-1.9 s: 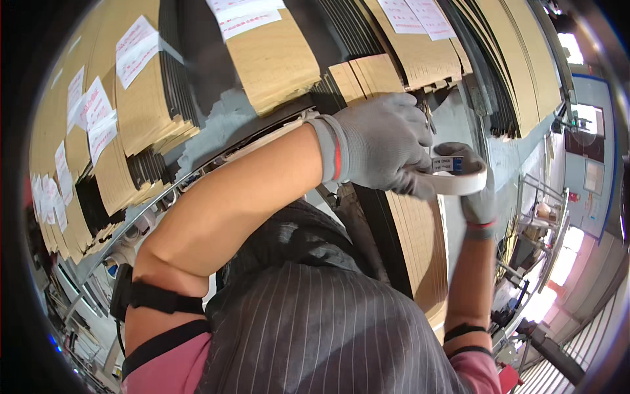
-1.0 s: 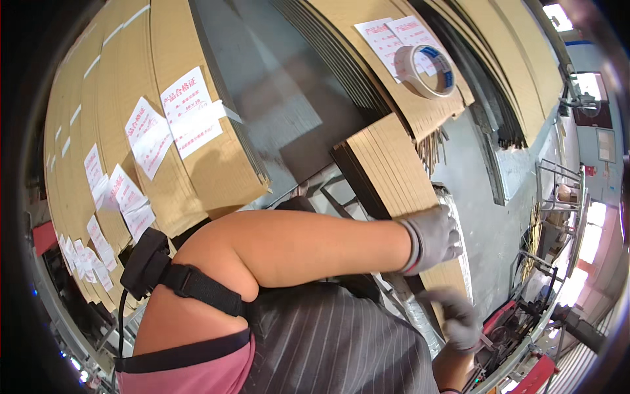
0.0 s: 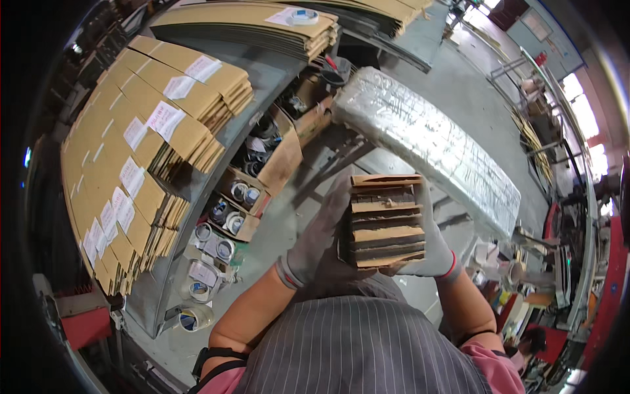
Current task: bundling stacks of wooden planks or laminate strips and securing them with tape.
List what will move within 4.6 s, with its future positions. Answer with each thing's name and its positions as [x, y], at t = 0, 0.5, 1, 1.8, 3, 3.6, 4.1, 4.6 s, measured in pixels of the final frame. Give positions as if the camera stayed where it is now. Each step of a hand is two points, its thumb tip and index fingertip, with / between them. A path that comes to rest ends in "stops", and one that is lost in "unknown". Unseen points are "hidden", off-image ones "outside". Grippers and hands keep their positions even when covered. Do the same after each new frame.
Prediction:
white tape roll: [304, 17] [304, 17] [304, 17] [304, 17] [304, 17] [304, 17] [304, 17] [292, 26]
bundle of tan strips: [386, 223] [364, 257] [379, 264] [395, 290] [403, 144] [222, 42] [224, 36] [210, 43]
left hand: [365, 265]/[351, 177] [346, 300]/[343, 236] [360, 289]/[358, 246] [382, 308]/[390, 267] [291, 92]/[311, 80] [289, 58]/[276, 53] [284, 24]/[276, 25] [287, 20]/[282, 23]
right hand: [383, 269]/[408, 183] [374, 306]/[385, 230] [391, 310]/[409, 248] [384, 302]/[403, 253] [469, 223]/[454, 220] [379, 82]/[375, 72] [408, 90]/[406, 99] [334, 23]/[336, 26]

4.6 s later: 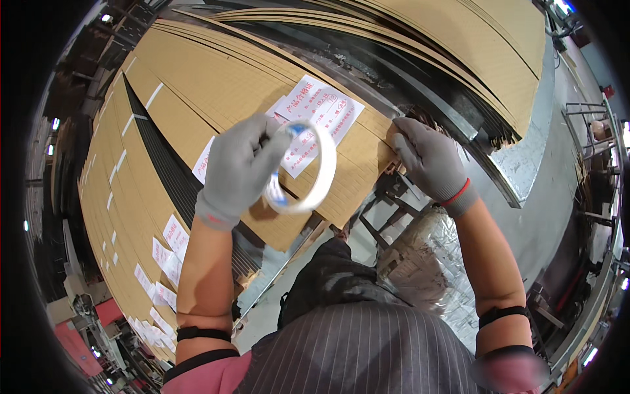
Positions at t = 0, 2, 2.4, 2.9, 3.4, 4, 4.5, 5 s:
white tape roll: [299, 167] [324, 236] [393, 305] [416, 304] [488, 185] hidden hidden [342, 282]
bundle of tan strips: [236, 103] [246, 125] [304, 166] [306, 188] [308, 202] [329, 201] [343, 206] [343, 200]
left hand: [288, 144]/[280, 147] [327, 210]/[320, 198] [394, 279]/[388, 271] [406, 295]/[399, 277] [350, 315]/[336, 320] [387, 252]/[392, 238] [393, 246]/[398, 224] [328, 309]/[326, 300]
right hand: [397, 137]/[399, 134] [398, 192]/[366, 188] [459, 253]/[421, 246] [459, 362]/[449, 328] [481, 215]/[482, 212] [395, 270]/[370, 242] [396, 266]/[373, 238] [394, 264]/[368, 238]

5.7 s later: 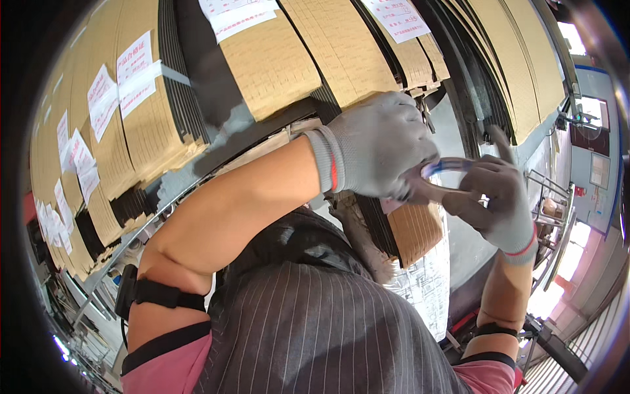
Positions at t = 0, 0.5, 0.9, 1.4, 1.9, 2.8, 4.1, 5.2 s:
white tape roll: [453, 179] [445, 148] [461, 158] hidden hidden [462, 177] hidden [416, 215]
bundle of tan strips: [349, 69] [350, 68] [370, 125] [390, 164] [388, 139] [409, 236] stops
left hand: [409, 200]/[429, 158] [366, 157]/[418, 157] [447, 291]/[445, 281] [338, 161]/[340, 164] [369, 179]/[372, 167] [439, 200]/[430, 171] [341, 155]/[349, 152] [404, 237]/[377, 223]
right hand: [447, 202]/[461, 198] [427, 152]/[440, 153] [464, 169]/[456, 155] [415, 139]/[412, 131] [391, 188]/[400, 135] [472, 187]/[469, 153] [392, 138]/[381, 129] [390, 204]/[408, 179]

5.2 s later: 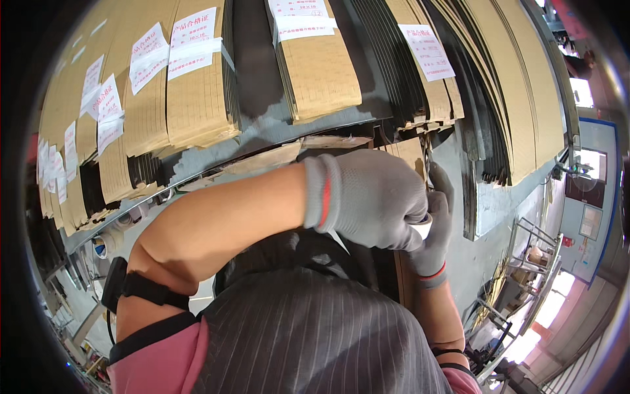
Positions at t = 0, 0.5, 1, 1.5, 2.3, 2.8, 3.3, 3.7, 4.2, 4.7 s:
white tape roll: [420, 227] [455, 206] [472, 79] [442, 65] [442, 65] [442, 65] [379, 65] [376, 109] [391, 130] [391, 134]
bundle of tan strips: [310, 44] [310, 44] [248, 27] [237, 26] outside stops
bundle of tan strips: [399, 256] [399, 256] [399, 256] [393, 251] [349, 54] outside outside stops
bundle of tan strips: [423, 49] [423, 49] [423, 49] [423, 49] [423, 49] [423, 49] [423, 49] outside outside outside
left hand: [410, 241]/[388, 228] [430, 221]/[418, 201] [299, 88]/[282, 78] [298, 87]/[297, 75] [323, 27]/outside [358, 2]/outside [383, 43]/[384, 39] [390, 78]/[391, 75] [402, 90]/[397, 87] [394, 92]/[400, 83]
right hand: [399, 214]/[415, 197] [455, 226]/[459, 223] [465, 108]/[470, 103] [410, 189]/[395, 159] [409, 315]/[435, 304] [494, 102]/[463, 90] [442, 105]/[418, 90] [442, 82]/[430, 75] outside outside

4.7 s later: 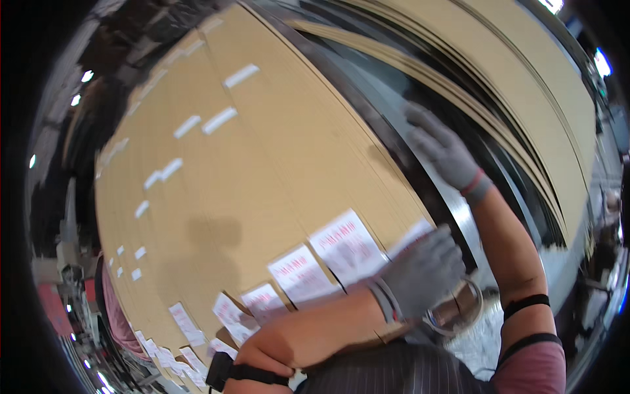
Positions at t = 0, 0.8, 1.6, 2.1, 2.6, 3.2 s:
white tape roll: [453, 305] [437, 287] [492, 342] [488, 362] hidden hidden
bundle of tan strips: [320, 143] [390, 194] [455, 281] [458, 307] [458, 307] [446, 302]
left hand: [447, 282]/[451, 264] [457, 273]/[452, 252] [499, 336]/[495, 329] [478, 391]/[462, 385] [437, 325]/[442, 314] [434, 327]/[435, 314]
right hand: [412, 133]/[402, 104] [458, 270]/[441, 269] [527, 356]/[518, 343] [495, 393]/[495, 390] [488, 290]/[483, 270] [460, 336]/[460, 311]

